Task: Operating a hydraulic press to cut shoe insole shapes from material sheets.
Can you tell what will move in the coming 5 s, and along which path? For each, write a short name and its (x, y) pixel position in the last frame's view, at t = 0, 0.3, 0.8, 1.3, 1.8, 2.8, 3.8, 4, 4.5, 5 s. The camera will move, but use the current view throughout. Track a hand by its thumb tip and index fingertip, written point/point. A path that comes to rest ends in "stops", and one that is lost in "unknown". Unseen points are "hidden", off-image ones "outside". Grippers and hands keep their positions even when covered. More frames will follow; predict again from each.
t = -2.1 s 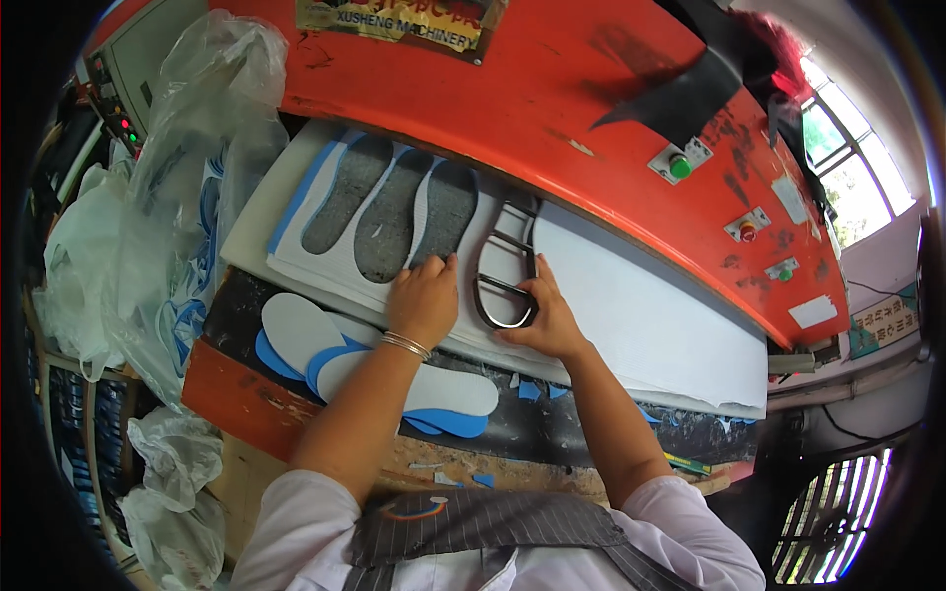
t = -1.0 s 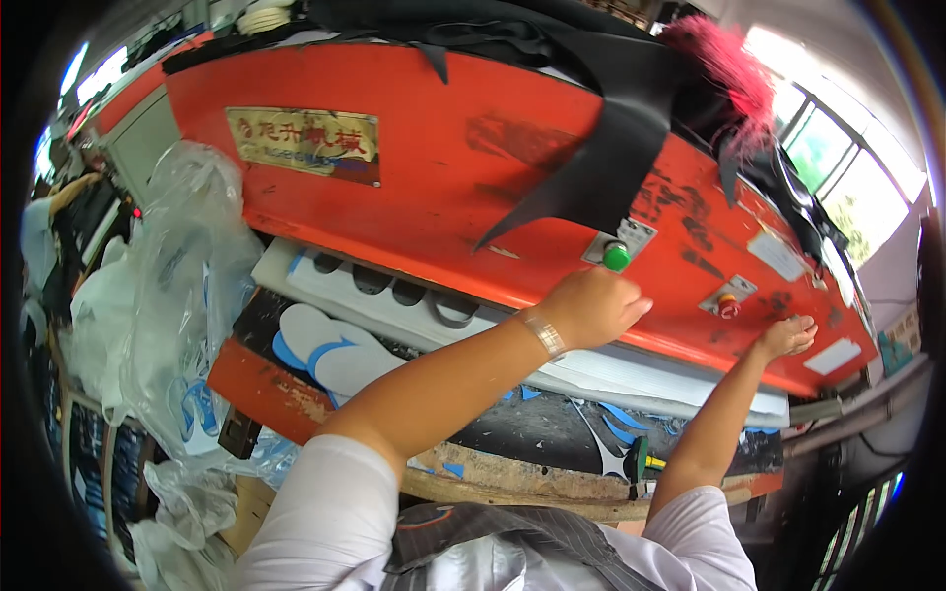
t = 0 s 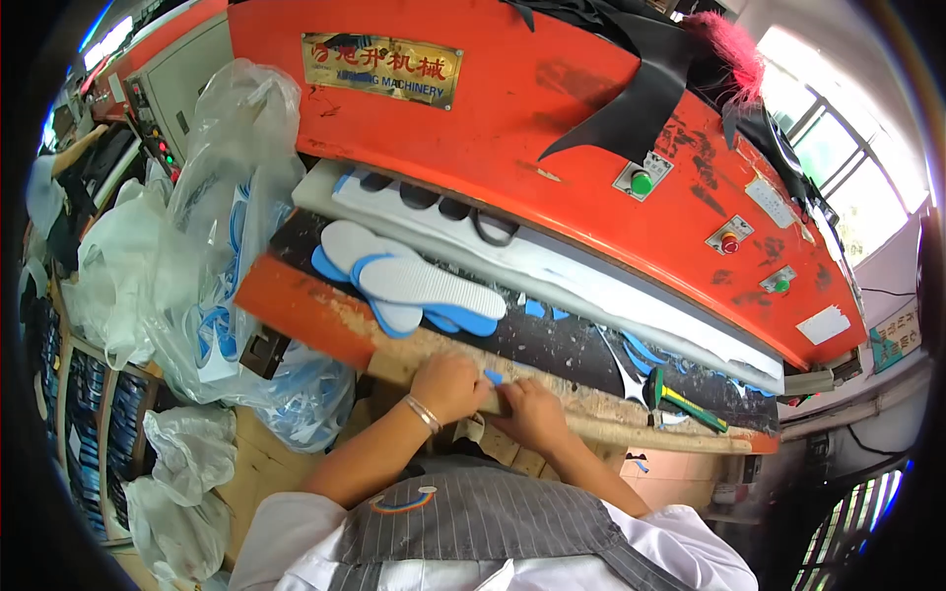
metal insole cutting die: (497, 226) (497, 226) (465, 241) (471, 257) (597, 245) (513, 241) (506, 256) hidden hidden hidden
white foam insole: hidden hidden hidden hidden (477, 217) (473, 259) hidden hidden hidden hidden
left hand: (481, 374)/(467, 376) (472, 325)/(475, 313) (462, 304)/(461, 297) (466, 292)/(450, 257) (471, 275)/(457, 269) (485, 226)/(493, 213) (635, 268)/(619, 275) (634, 378)/(607, 386) unknown
right hand: (494, 410)/(503, 380) (491, 334)/(491, 315) (483, 286)/(477, 279) (464, 241)/(457, 227) (580, 207)/(581, 192) (492, 313)/(522, 273) (765, 285)/(791, 288) (635, 355)/(632, 349) (561, 443)/(560, 414) unknown

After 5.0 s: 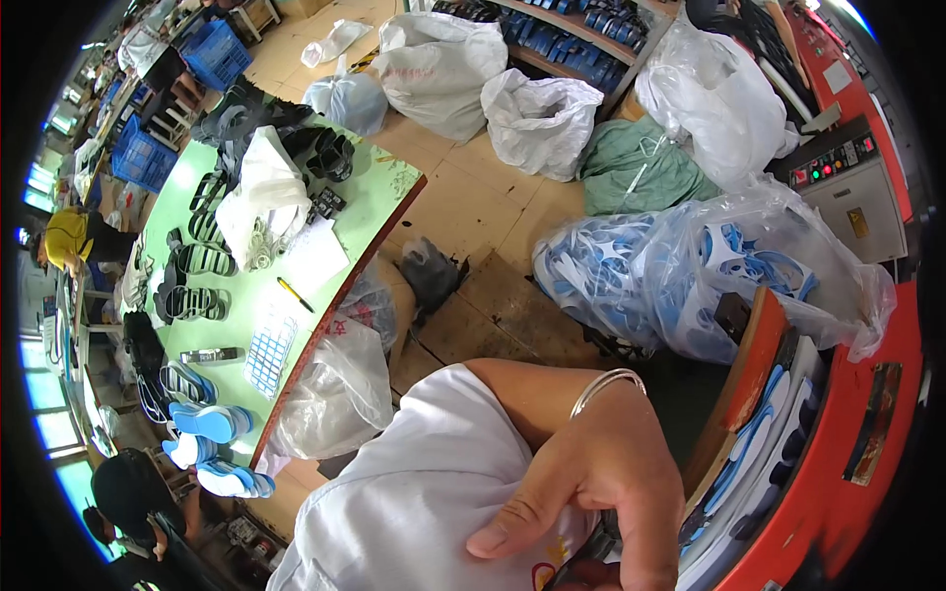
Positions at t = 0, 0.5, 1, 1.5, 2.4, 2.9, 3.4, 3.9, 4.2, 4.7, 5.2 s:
metal insole cutting die: hidden hidden hidden (715, 483) (700, 560) (720, 573) (707, 565) (724, 554) (750, 521) (750, 514) (752, 544)
white and blue insole stack: hidden hidden hidden hidden (714, 513) (711, 454) (715, 465) stops
left hand: (466, 561)/outside (459, 563)/outside (422, 434)/(632, 559) (742, 501)/(737, 504) (700, 550)/(711, 539) (748, 431)/(773, 418) (730, 499)/(739, 484) (727, 497)/(735, 493) (725, 489)/(732, 489) (726, 486)/(730, 486) (764, 554)/(764, 552)
right hand: (503, 527)/outside (490, 589)/outside (506, 558)/outside (676, 496)/(682, 494) (671, 549)/(695, 527) (678, 574)/(691, 562) (694, 531)/(695, 541) (687, 528)/(692, 540) (699, 514)/(711, 518) (698, 510)/(712, 515) outside

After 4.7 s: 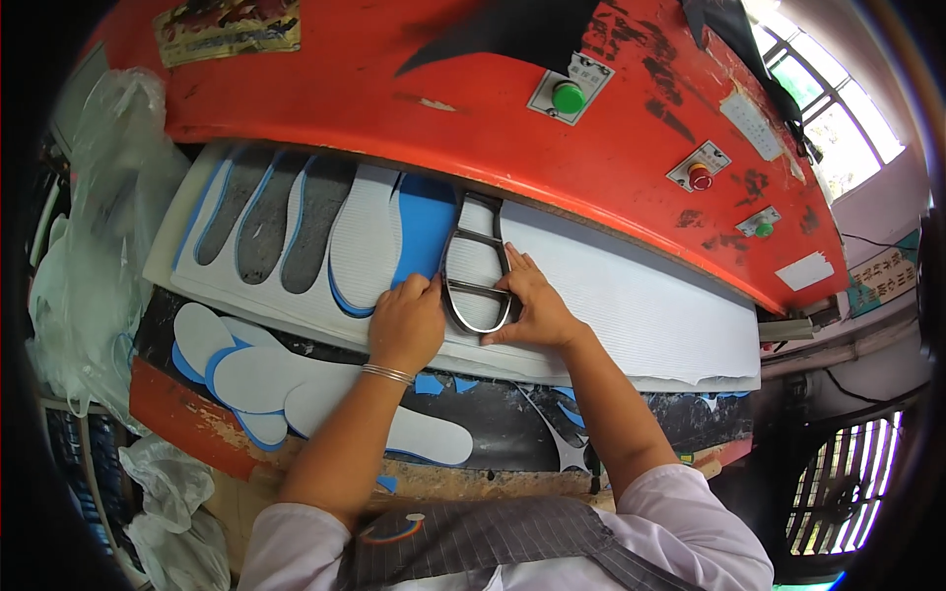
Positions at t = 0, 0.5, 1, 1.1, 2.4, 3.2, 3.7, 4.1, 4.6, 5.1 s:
metal insole cutting die: (477, 263) (554, 292) hidden hidden (482, 299) (592, 250) (554, 278) (547, 272) (571, 322) (651, 341)
white foam insole: hidden hidden hidden hidden hidden (493, 250) (490, 275) (483, 268) (472, 293) hidden
left hand: (435, 302)/(437, 279) (591, 205)/(585, 199) (551, 379)/(523, 386) (507, 448)/(487, 449) (492, 357)/(473, 356) (495, 338)/(478, 302) (502, 231)/(507, 205) (498, 227)/(505, 203) (488, 249)/(481, 228) (701, 186)/(663, 206)
right hand: (487, 346)/(498, 288) (818, 267)/(812, 253) (701, 309)/(709, 291) (605, 413)/(619, 370) (505, 298)/(431, 242) (592, 192)/(588, 188) (568, 241)/(580, 233) (515, 356)/(547, 299) (521, 381)/(553, 300) (833, 285)/(850, 285)

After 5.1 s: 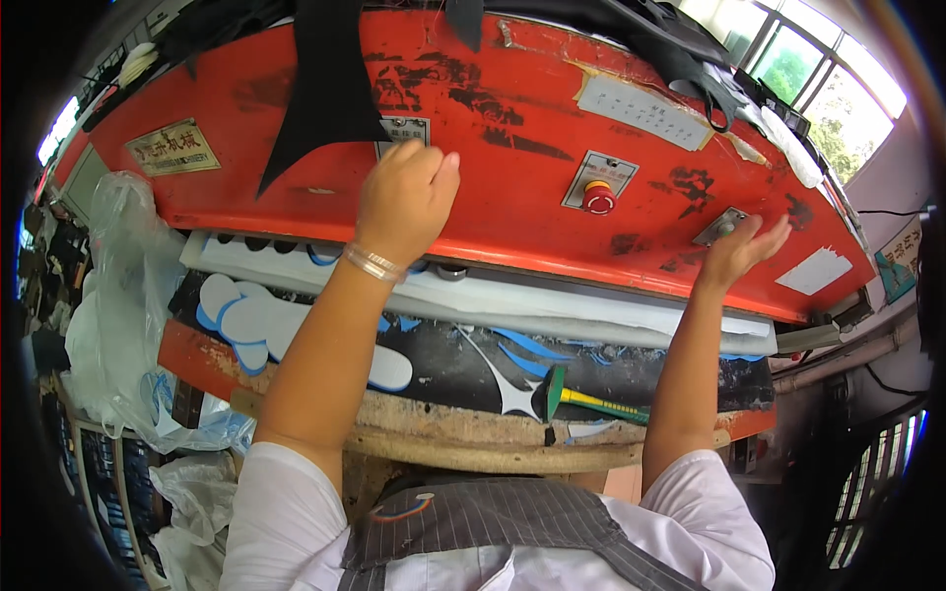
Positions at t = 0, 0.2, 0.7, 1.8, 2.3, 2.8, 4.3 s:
metal insole cutting die: (451, 272) hidden hidden (472, 316) (472, 340) (514, 293) (512, 312)
white and blue foam sheet stack: (495, 293) (495, 293) (495, 293) (495, 293) (495, 293) (495, 293) (641, 320)
left hand: (453, 158)/(433, 181) (475, 350)/(452, 363) (482, 450)/(472, 453) (505, 385)/(489, 367) (497, 391)/(478, 380) (455, 376)/(434, 367) (439, 334)/(418, 317)
right hand: (752, 215)/(783, 211) (573, 355)/(592, 314) (495, 477)/(495, 452) (510, 371)/(519, 361) (474, 314)/(429, 306) (503, 282)/(500, 270) (763, 337)/(759, 347)

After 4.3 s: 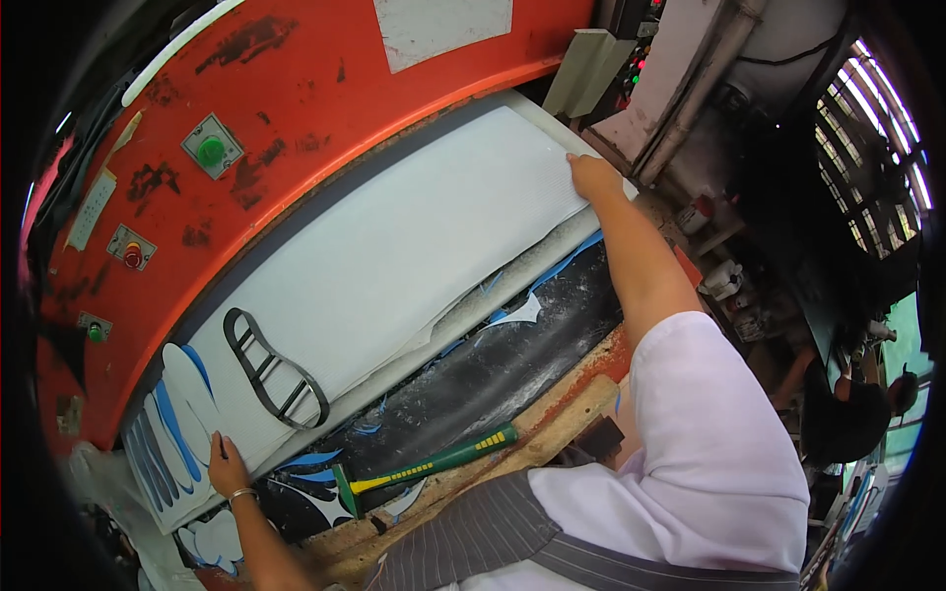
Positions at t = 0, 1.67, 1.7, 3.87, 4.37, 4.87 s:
metal insole cutting die: (275, 369) (262, 383) (261, 382) hidden hidden hidden
white and blue foam sheet stack: (362, 288) (271, 416) stops
left hand: (226, 439)/(215, 435) (250, 433)/(241, 412) (251, 433)/(241, 411) (364, 521)/(333, 509) (379, 521)/(335, 510) (380, 582)/outside
right hand: (572, 155)/(586, 166) (279, 456)/(263, 410) (279, 455)/(263, 411) unknown

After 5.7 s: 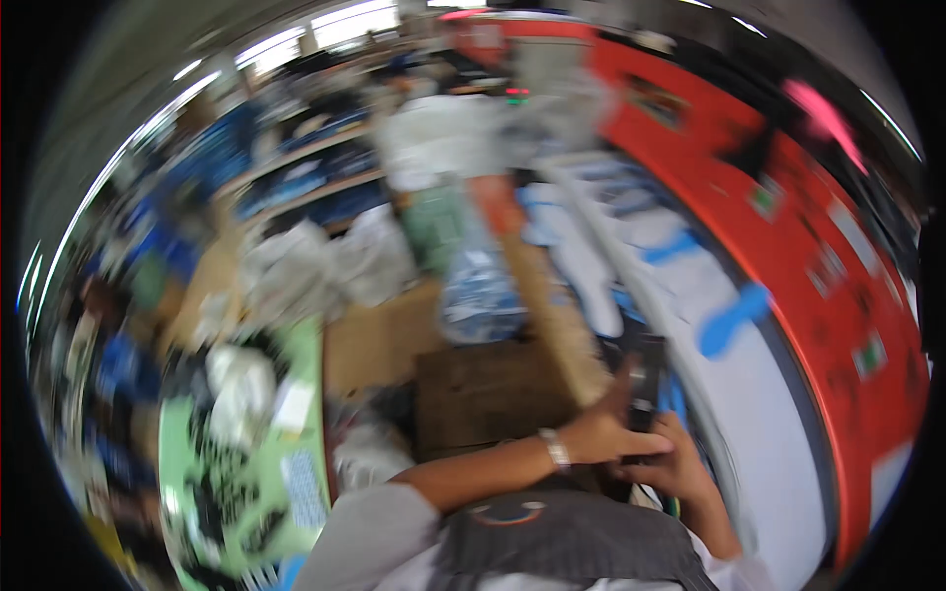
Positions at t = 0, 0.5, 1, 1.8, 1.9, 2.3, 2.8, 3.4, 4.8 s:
metal insole cutting die: (643, 392) (737, 412) (761, 392) (775, 408) (772, 409) (760, 413) (747, 418) (749, 337) hidden
white and blue insole stack: hidden (678, 406) (619, 330) (612, 293) (631, 291) (618, 272) stops
blue foam insole: (735, 319) (735, 319) (735, 319) (719, 304) (695, 348) (676, 305) (539, 248) stops
left hand: (660, 446)/(655, 383) (702, 389)/(705, 397) (644, 277)/(646, 277) (611, 314)/(603, 289) (638, 338)/(632, 293) (633, 283)/(639, 272) (693, 322)/(706, 318) (708, 339)/(721, 335) (741, 200)/(729, 206)
right hand: (619, 477)/(633, 438) (696, 452)/(701, 425) (737, 414)/(754, 408) (715, 315)/(723, 317) (689, 332)/(695, 328) (728, 409)/(755, 373) (694, 453)/(728, 440) (710, 350)/(741, 351) (820, 356)/(838, 346)

